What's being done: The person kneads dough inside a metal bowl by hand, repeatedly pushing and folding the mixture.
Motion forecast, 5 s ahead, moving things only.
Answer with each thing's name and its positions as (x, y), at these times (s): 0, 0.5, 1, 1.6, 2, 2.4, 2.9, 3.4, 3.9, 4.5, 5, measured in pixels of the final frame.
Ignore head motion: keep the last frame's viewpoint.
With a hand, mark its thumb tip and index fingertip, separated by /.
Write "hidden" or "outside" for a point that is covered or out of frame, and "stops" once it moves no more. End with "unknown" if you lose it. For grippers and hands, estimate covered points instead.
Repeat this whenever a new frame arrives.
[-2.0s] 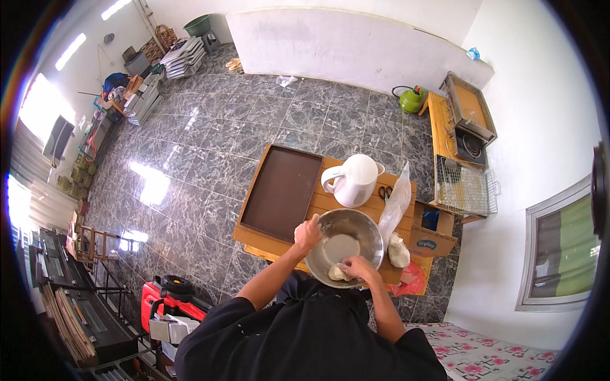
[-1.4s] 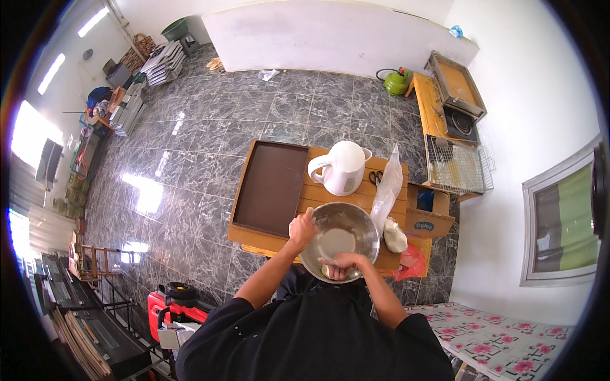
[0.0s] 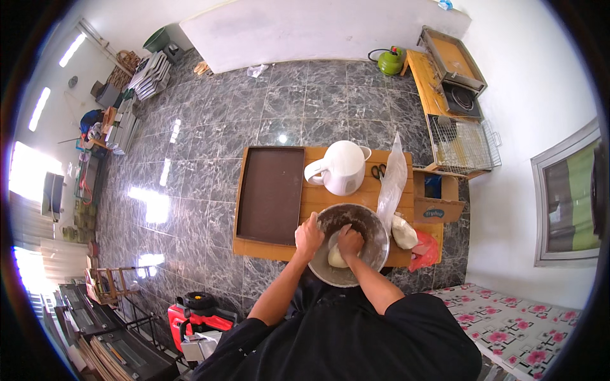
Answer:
pale lump of dough: (338, 256) (336, 254) (337, 254) (345, 267) (348, 267) (353, 250) (348, 238) (349, 249) (345, 258) (340, 266) (343, 258)
right hand: (347, 225)/(346, 236) (332, 246)/(334, 241) (331, 254)/(338, 240) (337, 260)/(346, 259) (341, 266)/(347, 252) (354, 238)/(357, 236) (335, 246)/(339, 237) (353, 238)/(360, 229) (334, 246)/(344, 247) (332, 253)/(342, 274) (346, 240)/(348, 260)

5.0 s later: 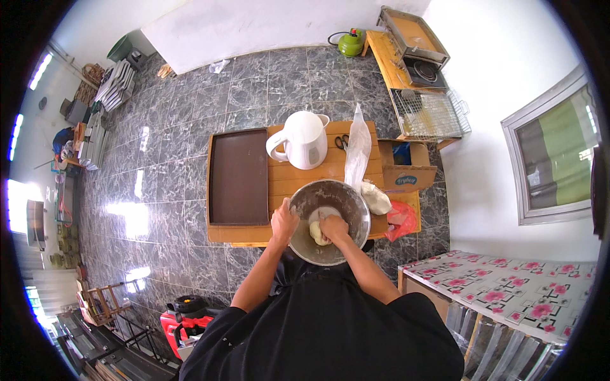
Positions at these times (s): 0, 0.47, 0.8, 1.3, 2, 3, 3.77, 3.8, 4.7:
right hand: (319, 214)/(325, 235) (322, 211)/(327, 221) (320, 211)/(325, 217) (311, 236)/(323, 236) (311, 222)/(314, 219) (309, 209)/(312, 211) (307, 223)/(312, 220) (307, 226)/(313, 223) (319, 236)/(317, 227)

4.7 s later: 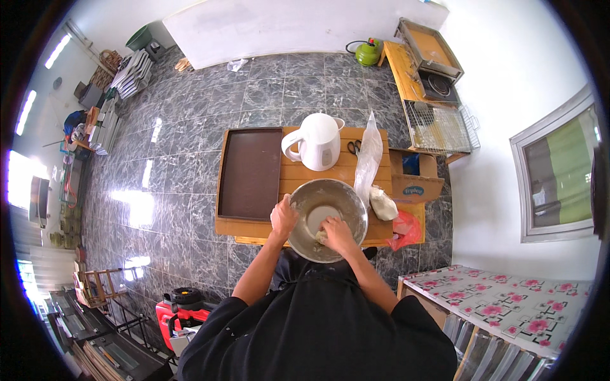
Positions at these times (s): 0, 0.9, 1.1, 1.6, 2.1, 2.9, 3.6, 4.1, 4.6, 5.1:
right hand: (325, 237)/(323, 229) (320, 217)/(324, 240) (322, 212)/(326, 227) (315, 224)/(318, 223) (323, 224)/(331, 209) (324, 221)/(328, 218) (312, 229)/(314, 230) (308, 233)/(315, 245) (306, 236)/(315, 252) (309, 229)/(311, 243)

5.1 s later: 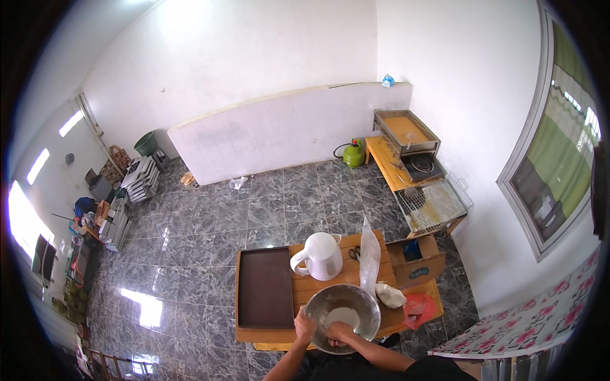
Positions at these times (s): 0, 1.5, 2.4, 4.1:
pale lump of dough: (335, 340) (327, 322) (340, 328) (342, 327)
right hand: (327, 330)/(331, 342) (320, 327)/(321, 320) (337, 322)/(342, 320) (337, 302)/(342, 312)

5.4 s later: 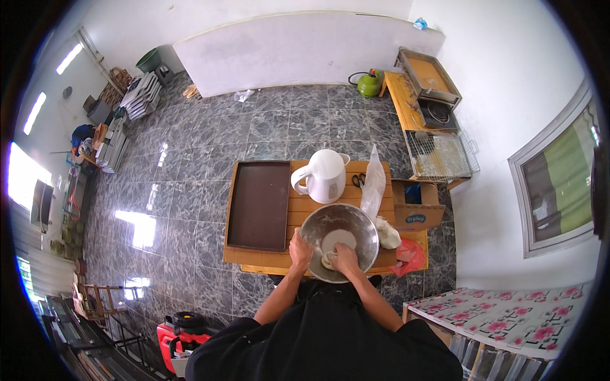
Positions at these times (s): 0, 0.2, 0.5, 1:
right hand: (330, 258)/(335, 251) (327, 258)/(332, 253) (321, 266)/(326, 260) (325, 257)/(326, 252)

